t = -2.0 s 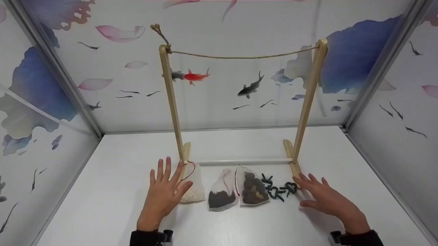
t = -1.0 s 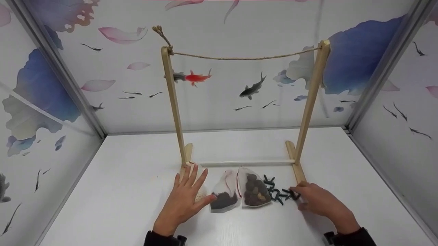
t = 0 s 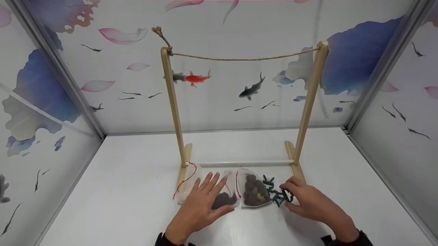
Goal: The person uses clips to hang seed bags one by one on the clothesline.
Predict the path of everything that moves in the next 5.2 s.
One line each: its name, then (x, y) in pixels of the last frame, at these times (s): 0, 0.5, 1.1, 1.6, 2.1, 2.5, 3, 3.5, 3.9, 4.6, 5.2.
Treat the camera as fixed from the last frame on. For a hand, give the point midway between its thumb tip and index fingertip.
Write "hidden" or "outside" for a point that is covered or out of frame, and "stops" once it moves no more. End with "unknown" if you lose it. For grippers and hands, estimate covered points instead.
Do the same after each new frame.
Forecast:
mesh bag of large brown seeds: (254, 189) (254, 189) (254, 189) (254, 189) (254, 189) (254, 189) (254, 190) (254, 190) (252, 184) (279, 121) (294, 86)
dark green plastic clip: (285, 196) (258, 216) (256, 217) (254, 215) (250, 213) (241, 207) (236, 203) (233, 200) (235, 188) (246, 114) (269, 71)
left hand: (232, 192) (251, 214) (252, 217) (249, 214) (245, 212) (237, 206) (232, 202) (228, 199) (232, 186) (241, 115) (262, 74)
right hand: (285, 197) (256, 216) (253, 219) (256, 216) (260, 206) (263, 182) (253, 174) (255, 176) (257, 169) (286, 108) (301, 65)

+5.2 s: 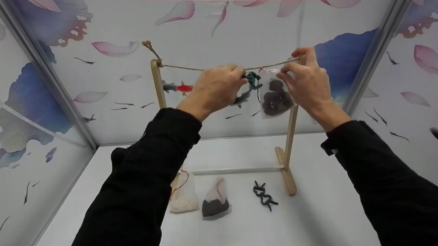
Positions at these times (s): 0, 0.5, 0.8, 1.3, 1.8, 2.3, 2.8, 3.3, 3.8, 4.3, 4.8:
mesh bag of large brown seeds: (276, 94) (280, 89) (280, 88) (280, 89) (279, 90) (278, 91) (271, 99) (264, 102) stops
dark green plastic clip: (253, 80) (261, 65) (263, 56) (265, 63) (266, 67) (268, 68) (266, 74) (264, 74) (265, 79) stops
left hand: (246, 83) (256, 68) (258, 60) (261, 62) (260, 62) (265, 69) (268, 69) (266, 76) (259, 87) (258, 98) (257, 129)
right hand: (283, 74) (288, 68) (288, 65) (284, 65) (282, 65) (281, 68) (279, 75) (277, 83) (277, 91) (282, 105) (280, 144)

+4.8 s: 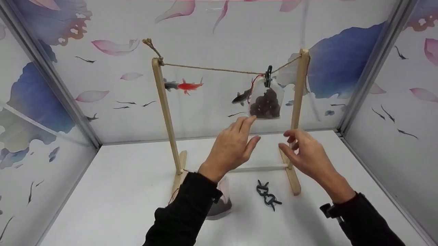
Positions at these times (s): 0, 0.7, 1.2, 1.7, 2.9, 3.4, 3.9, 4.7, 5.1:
dark green plastic clip: (270, 200) (270, 200) (269, 199) (269, 199) (256, 199) (254, 201) (253, 202) (251, 193) (253, 193)
left hand: (260, 128) (264, 184) (263, 194) (264, 198) (258, 201) (258, 204) (258, 203) (255, 195) (256, 196)
right hand: (285, 142) (279, 202) (277, 207) (278, 208) (267, 207) (265, 205) (263, 204) (261, 197) (263, 200)

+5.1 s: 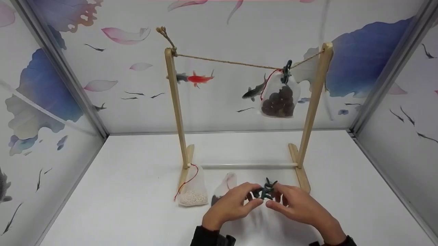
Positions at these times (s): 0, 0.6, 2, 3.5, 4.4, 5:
mesh bag of small black seeds: (222, 189) (222, 189) (222, 189) (230, 197) stops
left hand: (265, 195) (266, 196) (266, 189) (226, 185) (226, 189) (227, 191)
right hand: (273, 200) (273, 203) (276, 195) (279, 194) stops

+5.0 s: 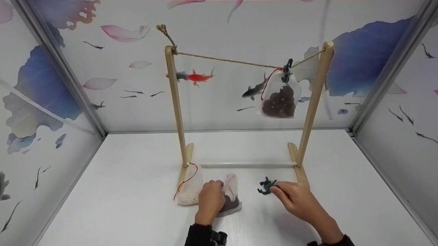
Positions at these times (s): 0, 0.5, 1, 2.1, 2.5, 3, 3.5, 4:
mesh bag of small black seeds: (231, 197) (231, 196) (233, 196) (246, 132) (246, 96) (245, 92) (246, 92) (252, 91)
dark green plastic clip: (265, 188) (265, 187) (265, 188) (284, 103) (277, 63) (272, 67) (264, 73) (258, 74)
left hand: (226, 190) (228, 190) (230, 188) (239, 130) (238, 96) (238, 92) (237, 90) (244, 90)
right hand: (279, 194) (278, 194) (279, 194) (302, 114) (295, 72) (286, 71) (277, 75) (272, 76)

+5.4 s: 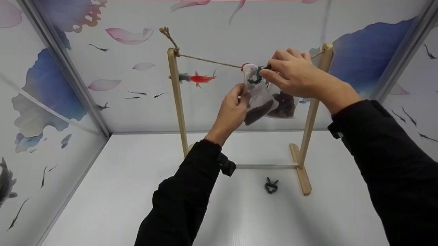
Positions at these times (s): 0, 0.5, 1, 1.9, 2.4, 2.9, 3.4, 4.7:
left hand: (254, 91) (252, 92) (251, 93) (244, 105) (242, 129) (238, 157) (230, 168) (235, 181)
right hand: (270, 80) (267, 78) (266, 73) (276, 110) (276, 144) (273, 168) (269, 180) (269, 194)

